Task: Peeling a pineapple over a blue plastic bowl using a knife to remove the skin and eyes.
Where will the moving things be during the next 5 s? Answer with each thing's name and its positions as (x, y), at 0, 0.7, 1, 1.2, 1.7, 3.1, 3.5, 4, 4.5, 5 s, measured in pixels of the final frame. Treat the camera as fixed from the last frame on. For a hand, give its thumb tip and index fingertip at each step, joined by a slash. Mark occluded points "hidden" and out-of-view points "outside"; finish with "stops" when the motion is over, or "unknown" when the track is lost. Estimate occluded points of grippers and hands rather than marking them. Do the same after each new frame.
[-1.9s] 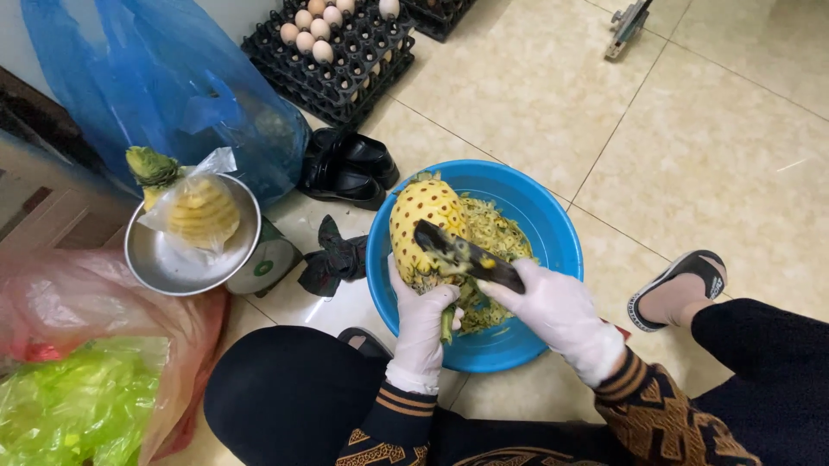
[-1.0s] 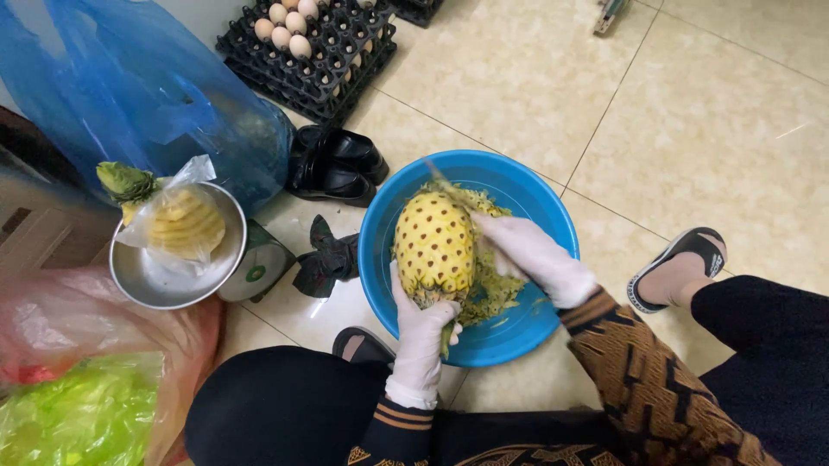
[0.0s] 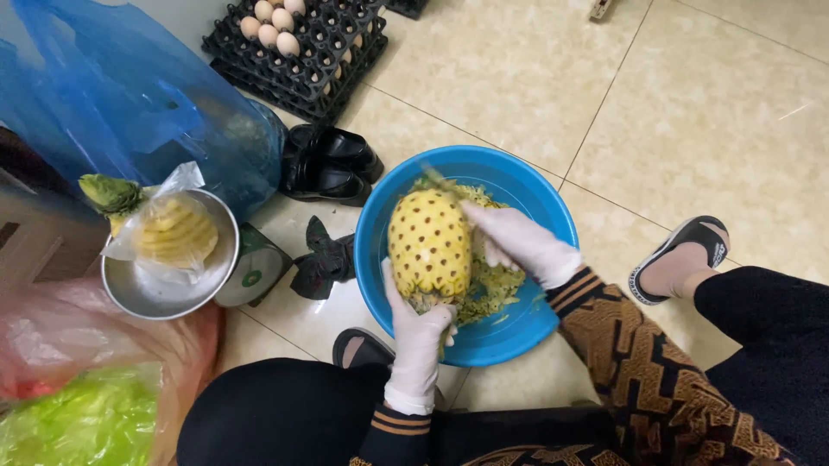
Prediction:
dark-bladed knife: (466, 206) (491, 295) (464, 235) (489, 280) (456, 229) (478, 254) (493, 244) (486, 290) (495, 298) (491, 269)
left hand: (447, 314)/(387, 261) (441, 294)/(395, 270) (440, 291)/(394, 271) (441, 288)/(397, 269) (447, 296)/(398, 270) (439, 304)/(393, 268) (438, 302)/(417, 268) (436, 293)/(424, 279) (440, 293)/(415, 271) (439, 295)/(425, 277)
right hand: (467, 202)/(464, 244) (498, 326)/(528, 304) (459, 259)/(487, 266) (490, 308)/(516, 304) (455, 252)/(480, 264) (478, 274)/(507, 289) (512, 263)/(510, 295) (489, 319)/(524, 310) (499, 321)/(528, 314) (494, 291)/(516, 299)

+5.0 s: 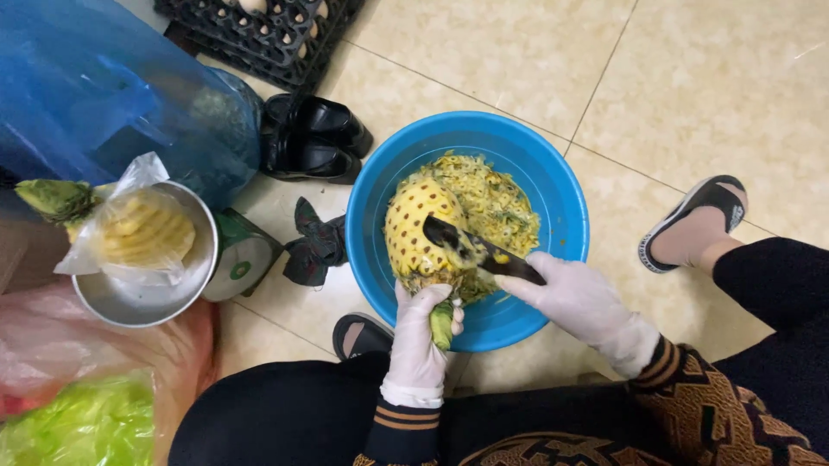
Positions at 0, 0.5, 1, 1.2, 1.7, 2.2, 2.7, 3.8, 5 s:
peeled pineapple with dark eyes: (422, 237) (430, 244) (427, 238) (434, 242) (435, 237) (442, 238) (449, 243) (440, 261) (448, 264)
dark-bladed knife: (497, 258) (491, 236) (512, 264) (490, 234) (520, 279) (497, 202) (484, 193) (514, 235) (524, 190)
left hand: (440, 292)/(425, 269) (445, 301)/(416, 264) (443, 302)/(406, 267) (448, 305)/(405, 264) (443, 298)/(442, 279) (445, 303)/(439, 279) (448, 314)/(440, 279) (446, 340)/(417, 273) (450, 344)/(422, 276)
right hand: (503, 286)/(527, 289) (493, 258)/(513, 272) (522, 293)/(546, 301) (493, 258)/(513, 272) (530, 307)/(548, 312) (515, 219)/(516, 262) (495, 213)/(507, 245) (525, 262)/(543, 274) (534, 194)/(519, 254)

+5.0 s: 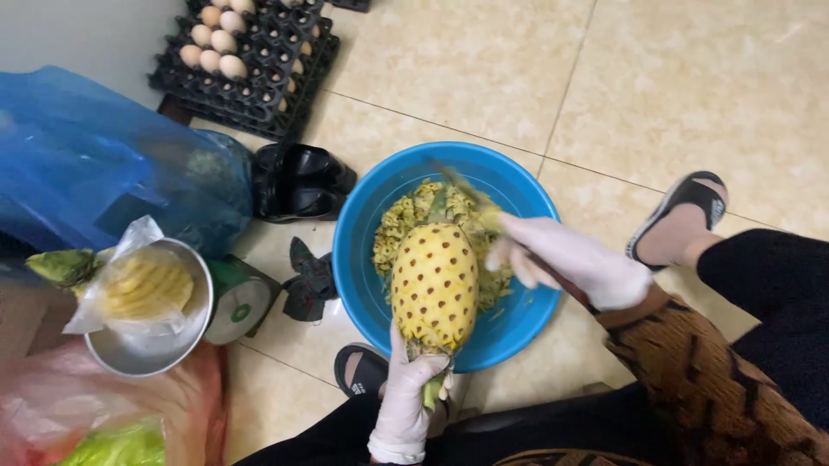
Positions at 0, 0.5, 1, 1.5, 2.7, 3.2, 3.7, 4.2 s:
peeled pineapple with dark eyes: (434, 289) (416, 290) (423, 289) (437, 288) (420, 284) (412, 276) (414, 281) (421, 276)
dark-bladed knife: (490, 212) (495, 274) (464, 240) (493, 223) (496, 286) (506, 328) (458, 267) (485, 296)
left hand: (441, 367)/(412, 302) (424, 360)/(430, 334) (435, 358)/(434, 329) (436, 362)/(420, 304) (416, 345)/(436, 338) (413, 334)/(424, 342) (424, 333)/(442, 337) (432, 333)/(442, 328)
right hand: (499, 215)/(494, 274) (515, 301)/(531, 298) (479, 260)/(499, 282) (501, 222)/(497, 264) (515, 314)/(530, 329) (522, 362)/(547, 330) (460, 297)/(490, 294) (490, 328)/(530, 315)

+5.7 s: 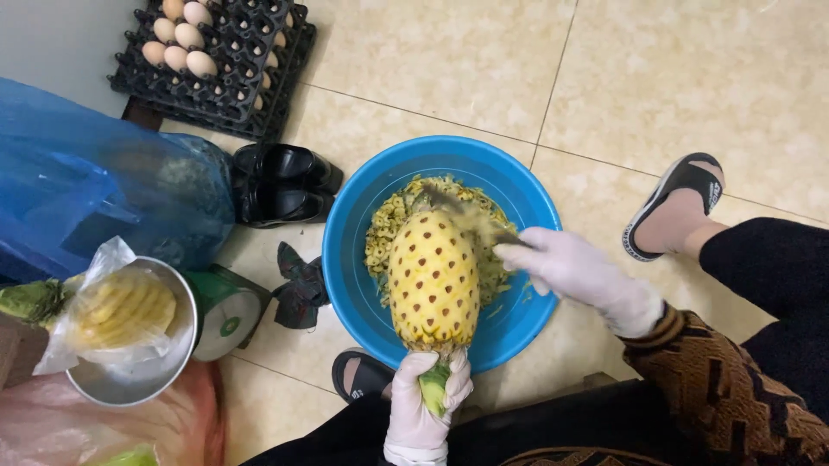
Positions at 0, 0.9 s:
peeled pineapple with dark eyes: (433, 281) (393, 279)
dark-bladed knife: (487, 227) (532, 248)
left hand: (429, 354)/(451, 346) (416, 323)/(364, 302)
right hand: (503, 251)/(511, 272) (543, 245)/(560, 270)

